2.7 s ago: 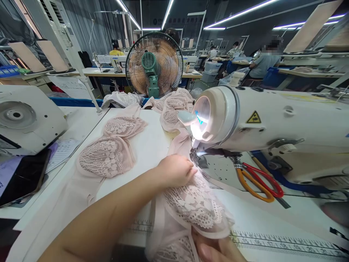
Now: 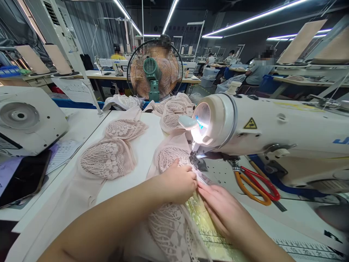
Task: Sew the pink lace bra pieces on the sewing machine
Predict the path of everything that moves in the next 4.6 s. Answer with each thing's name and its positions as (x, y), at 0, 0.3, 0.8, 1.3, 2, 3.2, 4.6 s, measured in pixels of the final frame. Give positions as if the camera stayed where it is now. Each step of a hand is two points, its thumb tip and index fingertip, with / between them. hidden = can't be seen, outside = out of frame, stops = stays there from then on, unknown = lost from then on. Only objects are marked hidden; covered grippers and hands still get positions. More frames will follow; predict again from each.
pink lace bra: (176, 192) (174, 187) (175, 185) (172, 179) (172, 179) (179, 178) (180, 175)
left hand: (190, 192)/(191, 190) (184, 180)/(188, 181) (183, 178)/(189, 176) (184, 169)/(189, 171) (185, 177)/(186, 178) (177, 179)/(183, 167) (187, 176)/(185, 173)
right hand: (208, 202)/(195, 187) (201, 189)/(192, 179) (204, 189)/(194, 181) (206, 188)/(197, 182) (206, 187)/(196, 182) (202, 192)/(193, 192) (204, 186)/(197, 190)

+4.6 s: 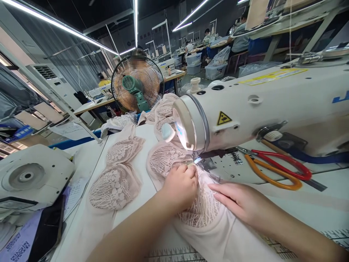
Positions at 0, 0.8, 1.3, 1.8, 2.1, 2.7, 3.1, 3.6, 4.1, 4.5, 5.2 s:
pink lace bra: (188, 185) (185, 181) (182, 175) (179, 164) (179, 159) (175, 151) (174, 147) (172, 148) (168, 143) stops
left hand: (195, 184)/(194, 180) (188, 178)/(195, 172) (202, 220)/(193, 180) (189, 197)/(184, 167) (186, 190)/(182, 162) (180, 174)/(178, 155) (175, 165)/(176, 152) (214, 225)/(209, 211) (200, 198)/(197, 187) (190, 184)/(190, 176) (212, 215)/(205, 193)
right hand: (215, 191)/(210, 197) (213, 187)/(206, 189) (216, 197)/(212, 199) (215, 193)/(204, 180) (215, 194)/(204, 182) (214, 193)/(205, 187) (214, 193)/(205, 184) (221, 201)/(213, 201) (222, 201)/(219, 204) (222, 202)/(213, 195) (217, 199)/(212, 199)

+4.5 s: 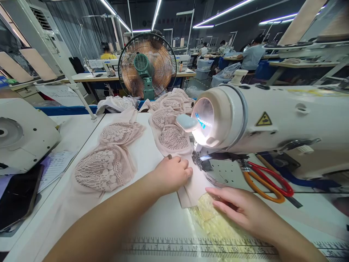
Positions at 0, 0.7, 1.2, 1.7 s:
left hand: (185, 179)/(186, 172) (202, 211)/(198, 190) (199, 206)/(197, 186) (198, 197)/(196, 180)
right hand: (215, 201)/(205, 193) (211, 198)/(204, 197) (212, 196)/(202, 182) (211, 194)/(202, 182)

